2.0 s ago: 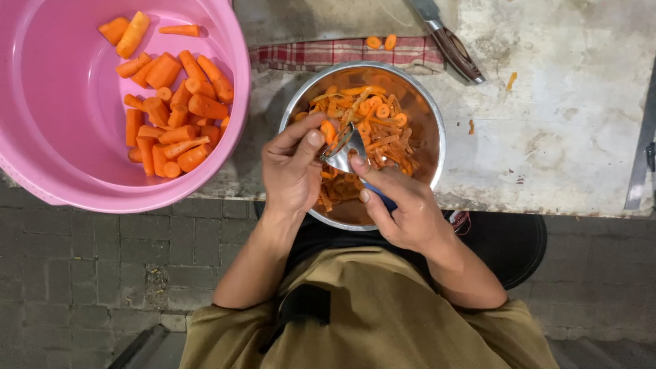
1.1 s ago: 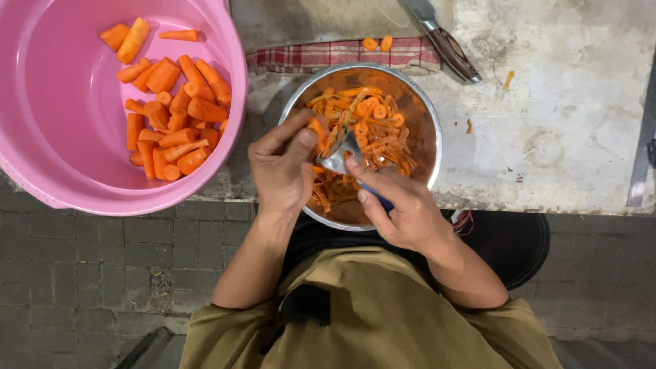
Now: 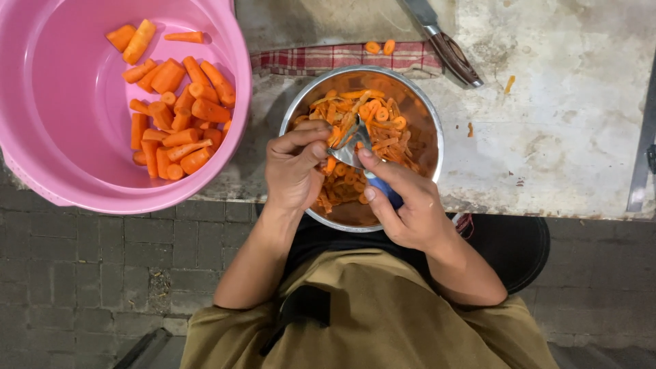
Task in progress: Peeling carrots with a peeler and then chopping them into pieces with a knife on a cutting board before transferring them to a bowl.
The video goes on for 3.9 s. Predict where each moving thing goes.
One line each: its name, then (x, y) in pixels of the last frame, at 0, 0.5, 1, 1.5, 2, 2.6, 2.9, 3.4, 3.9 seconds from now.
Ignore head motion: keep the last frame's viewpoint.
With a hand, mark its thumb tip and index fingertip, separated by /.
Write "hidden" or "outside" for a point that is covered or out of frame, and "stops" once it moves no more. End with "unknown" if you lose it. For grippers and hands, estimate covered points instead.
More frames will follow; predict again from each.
blue-handled peeler: (369, 172) (356, 180) (387, 173) (381, 177) (396, 160) stops
wooden-handled chef's knife: (430, 27) (430, 27) (430, 27) (430, 27) outside outside (418, 8) (407, 17) (411, 1)
small carrot piece: (332, 137) (326, 132) (321, 121) (322, 131) (358, 35) outside outside outside (355, 14)
left hand: (326, 145)/(324, 132) (317, 131)/(315, 121) (307, 119)/(294, 88) (331, 130)/(330, 98) (387, 50)/(386, 32) outside (348, 0)/(363, 1) (350, 6)/(364, 1) (333, 21)/(354, 9)
right hand: (369, 185)/(360, 153) (358, 192)/(345, 163) (405, 190)/(386, 160) (385, 190)/(381, 169) (427, 59)/(435, 8) (456, 60)/(452, 17) (448, 70)/(442, 28) (439, 75)/(429, 34) (456, 60)/(446, 26)

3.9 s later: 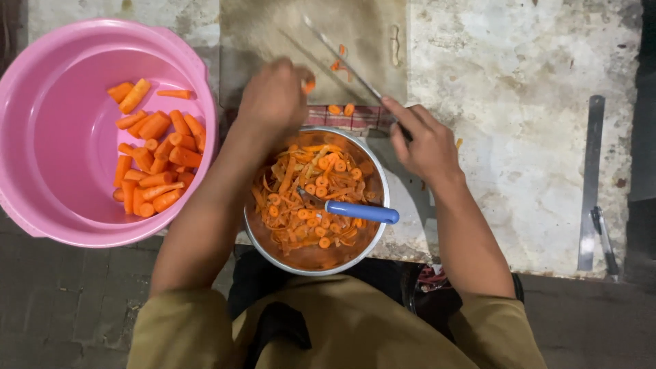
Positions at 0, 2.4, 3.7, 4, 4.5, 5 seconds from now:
wooden-handled chef's knife: (359, 78) (381, 88) stops
strip of carrot peel: (458, 144) (413, 112) hidden hidden hidden hidden
left hand: (288, 93)/(309, 82) (232, 325)/(246, 300) (347, 102)/(352, 106) (362, 96)/(352, 101) (390, 330)/(385, 328) (415, 308)/(427, 299)
right hand: (400, 126)/(387, 99) (418, 111)/(417, 109) (404, 215)/(403, 201) (400, 271)/(415, 240) (436, 283)/(431, 283) (463, 321)/(465, 314)

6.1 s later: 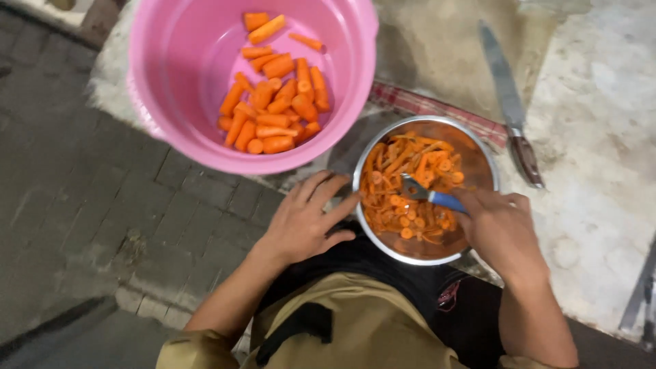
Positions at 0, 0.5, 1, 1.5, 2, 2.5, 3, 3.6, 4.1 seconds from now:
blue-handled peeler: (447, 201) (641, 253) outside outside stops
wooden-handled chef's knife: (509, 105) (509, 105) (509, 105) (509, 105) (540, 99) (513, 71) (502, 175) (503, 144) (481, 148)
steel bowl of carrot peels: (426, 191) (544, 205) (655, 210) stops
translucent cutting board: (451, 51) (451, 51) (451, 51) (451, 44) (454, 39) (445, 48) (428, 145) (413, 156) (413, 156)
red plaid cloth: (439, 111) (439, 111) (439, 111) (442, 113) (444, 111) (427, 117) (409, 212) (393, 225) (393, 225)
left hand: (357, 233)/(357, 195) (494, 221)/(500, 218) (588, 213)/(617, 215) (460, 127)/(460, 66) (420, 59)/(384, 14) (408, 64)/(375, 24) (386, 177)/(356, 132) (288, 46)/(304, 41) (318, 71)/(329, 96)
right hand: (452, 215)/(451, 192) (623, 271)/outside outside (580, 221)/(595, 203) (533, 141)/(538, 132) (494, 124)/(515, 117) (476, 215)/(505, 206) (478, 190)/(490, 172) (474, 188)/(487, 160)

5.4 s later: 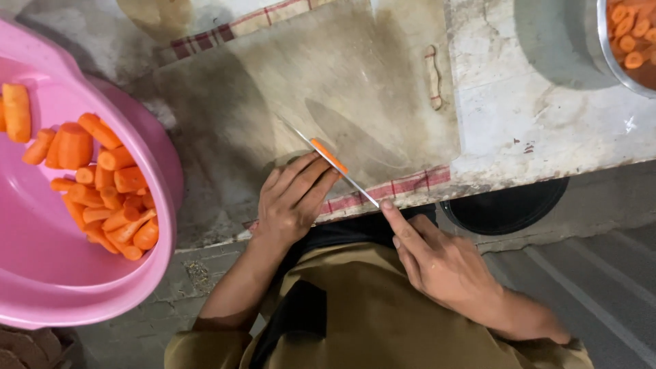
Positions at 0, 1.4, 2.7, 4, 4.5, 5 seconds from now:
wooden-handled chef's knife: (346, 178) (320, 144) (335, 173) (345, 160) (346, 157) (331, 166)
thin tapered carrot: (329, 156) (325, 158) (326, 156) (334, 156) (341, 147) (341, 147)
left hand: (326, 179)/(339, 171) (318, 187)/(330, 175) (310, 174)/(328, 165) (336, 186)/(335, 175) (328, 189)/(336, 178) (326, 186)/(334, 174)
right hand: (401, 245)/(388, 204) (364, 197)/(341, 163) (391, 244)/(371, 204) (394, 218)/(374, 186) (398, 216)/(375, 185) (391, 222)/(364, 191)

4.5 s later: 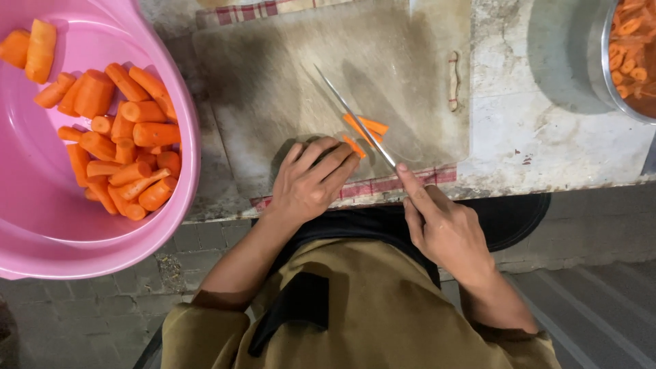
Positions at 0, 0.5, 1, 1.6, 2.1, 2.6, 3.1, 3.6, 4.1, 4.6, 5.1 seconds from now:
wooden-handled chef's knife: (371, 138) (357, 145) (353, 133) (385, 142) (375, 141) (410, 136) (399, 134) (416, 132) (380, 143) (378, 135) (371, 140)
short carrot stick: (354, 147) (354, 145) (352, 146) (356, 148) (347, 144) (339, 141) (334, 136) (310, 113) stops
left hand: (354, 164)/(361, 156) (352, 160)/(358, 152) (355, 159)/(359, 154) (354, 156)/(356, 150) (351, 147)/(353, 134) (336, 138)/(341, 137) (333, 140)/(335, 138) (365, 156)/(374, 144) (359, 170)/(366, 156) (367, 154)/(370, 149) (366, 148)/(370, 146)
right hand: (412, 202)/(396, 167) (405, 206)/(385, 171) (393, 195)/(376, 158) (417, 207)/(415, 155) (396, 205)/(398, 149) (419, 194)/(432, 144) (411, 195)/(422, 150) (428, 195)/(442, 151) (415, 201)/(406, 161) (416, 205)/(403, 167) (413, 203)/(399, 166)

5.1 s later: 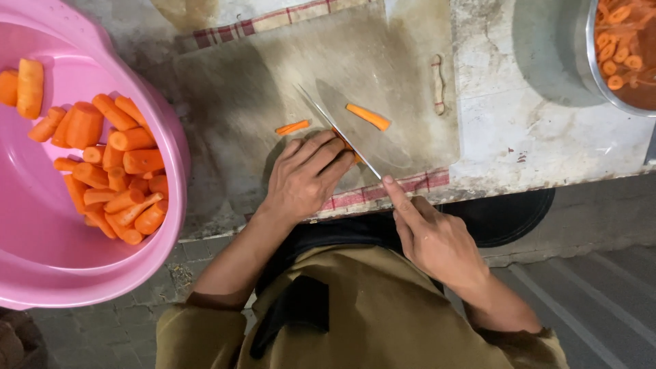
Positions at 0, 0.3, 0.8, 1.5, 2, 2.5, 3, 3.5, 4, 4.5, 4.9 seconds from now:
wooden-handled chef's knife: (355, 152) (351, 147) (342, 137) (357, 158) (334, 134) (393, 116) (434, 102) (439, 104) (439, 104) (439, 103) (382, 138)
short carrot stick: (293, 127) (293, 127) (293, 127) (293, 127) (293, 127) (293, 127) (293, 127) (293, 127) (293, 127) (299, 125) (307, 151)
left hand: (348, 162)/(353, 159) (347, 160)/(353, 157) (354, 173)/(356, 166) (349, 165)/(349, 163) (346, 164)/(348, 159) (346, 168)/(346, 163) (330, 122)/(330, 124) (348, 155)/(351, 153) (356, 144)/(356, 143) (307, 133)/(302, 119) (301, 161)/(302, 157)
right hand: (402, 212)/(383, 177) (395, 206)/(379, 172) (383, 195)/(368, 156) (399, 217)/(382, 181) (381, 193)/(359, 158) (414, 184)/(422, 143) (430, 160)/(453, 118) (431, 158)/(457, 115) (432, 159)/(458, 116) (433, 159)/(459, 116) (403, 197)/(408, 154)

